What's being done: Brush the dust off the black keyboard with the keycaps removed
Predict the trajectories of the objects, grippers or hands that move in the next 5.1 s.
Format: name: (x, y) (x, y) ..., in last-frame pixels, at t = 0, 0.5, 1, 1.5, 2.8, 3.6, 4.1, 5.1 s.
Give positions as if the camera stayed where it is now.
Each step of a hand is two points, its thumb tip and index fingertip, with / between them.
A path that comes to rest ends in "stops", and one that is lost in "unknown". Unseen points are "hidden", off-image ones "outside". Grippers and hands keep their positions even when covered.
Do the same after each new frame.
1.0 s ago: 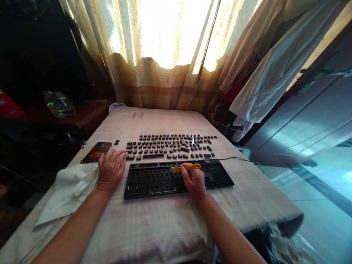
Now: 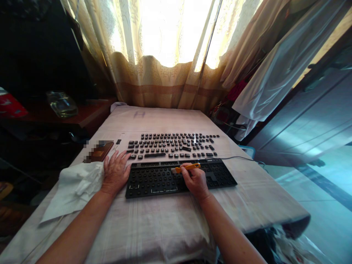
small orange-handled brush: (186, 168) (188, 166) (188, 167) (187, 166) (184, 159) (181, 165) stops
right hand: (183, 167)/(180, 168) (185, 165)/(182, 167) (184, 166)/(181, 167) (184, 166)/(181, 168) (181, 159)/(178, 161) (177, 165)/(174, 166) stops

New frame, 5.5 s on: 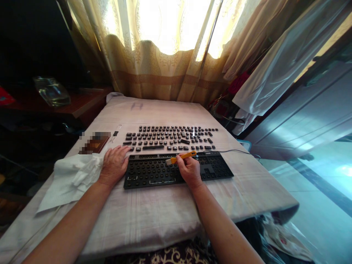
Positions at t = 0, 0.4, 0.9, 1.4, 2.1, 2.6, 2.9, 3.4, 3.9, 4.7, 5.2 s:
small orange-handled brush: (181, 157) (180, 158) (181, 158) (180, 159) (180, 159) (181, 159) (181, 159) (179, 160) stops
right hand: (178, 156)/(176, 158) (176, 158)/(174, 160) (178, 157)/(175, 159) (176, 158)/(174, 161) (176, 159)/(174, 161) (178, 157)/(176, 160) (177, 159)/(174, 162) (175, 160)/(172, 162) stops

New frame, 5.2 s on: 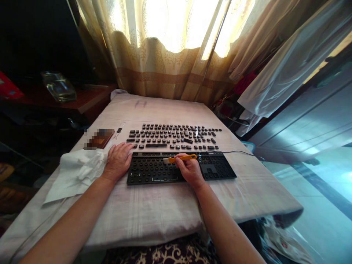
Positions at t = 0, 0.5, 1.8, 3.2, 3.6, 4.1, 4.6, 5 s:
small orange-handled brush: (180, 158) (182, 158) (179, 160) (189, 161) (187, 160) (180, 154) (183, 155) (187, 154)
black keyboard without keycaps: (180, 167) (180, 167) (180, 167) (191, 170) stops
left hand: (129, 153)/(134, 146) (129, 154)/(134, 145) (130, 154)/(134, 148) (139, 159)/(143, 155) (138, 163)/(142, 157) stops
right hand: (177, 158)/(173, 159) (179, 157)/(175, 159) (176, 159)/(173, 161) (185, 161)/(183, 163) (180, 162)/(178, 162) (175, 160)/(175, 162) (176, 158)/(174, 160) (179, 157)/(177, 156)

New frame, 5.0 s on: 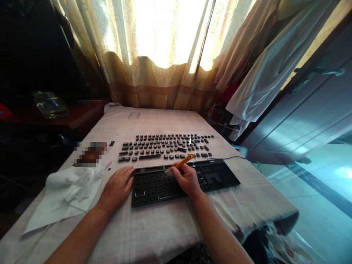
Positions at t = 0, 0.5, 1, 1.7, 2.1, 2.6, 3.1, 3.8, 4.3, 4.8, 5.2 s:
small orange-handled brush: (180, 164) (175, 170) (175, 169) (177, 168) (177, 168) (178, 167) (176, 167) (178, 167) (177, 167) (178, 166) (176, 168)
right hand: (172, 168)/(170, 167) (167, 173)/(165, 173) (168, 172)/(166, 173) (169, 172)/(168, 172) (169, 171)/(168, 172) (169, 171)/(168, 171) (169, 171)/(168, 171) (170, 171)/(169, 171) (169, 172)/(168, 173) (170, 171)/(169, 171) (168, 173)/(167, 173)

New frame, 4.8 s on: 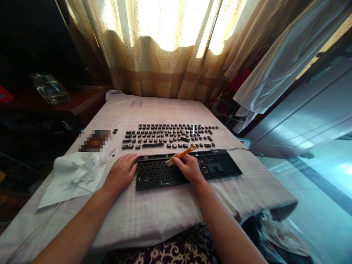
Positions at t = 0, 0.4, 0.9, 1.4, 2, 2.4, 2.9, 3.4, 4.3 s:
small orange-handled brush: (181, 155) (179, 157) (182, 153) (177, 155) (175, 157) stops
right hand: (173, 159)/(172, 159) (171, 161)/(170, 161) (173, 156)/(172, 156) (169, 158)/(169, 159) (167, 161)/(166, 161) (167, 161)/(166, 161) (167, 162)/(165, 161) (166, 160)/(166, 160) (165, 163)/(164, 163)

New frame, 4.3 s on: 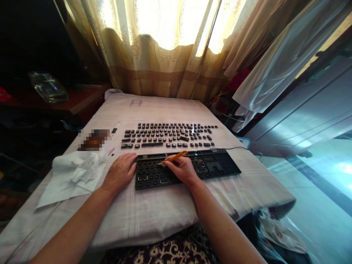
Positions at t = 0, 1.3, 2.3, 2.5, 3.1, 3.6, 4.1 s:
small orange-handled brush: (173, 158) (174, 159) (182, 158) (183, 154) (178, 156) (174, 160) (173, 157)
right hand: (165, 162)/(164, 162) (166, 162)/(165, 162) (173, 160)/(172, 161) (175, 156)/(173, 156) (169, 159)/(169, 159) (166, 163)/(164, 163) (164, 161)/(163, 162)

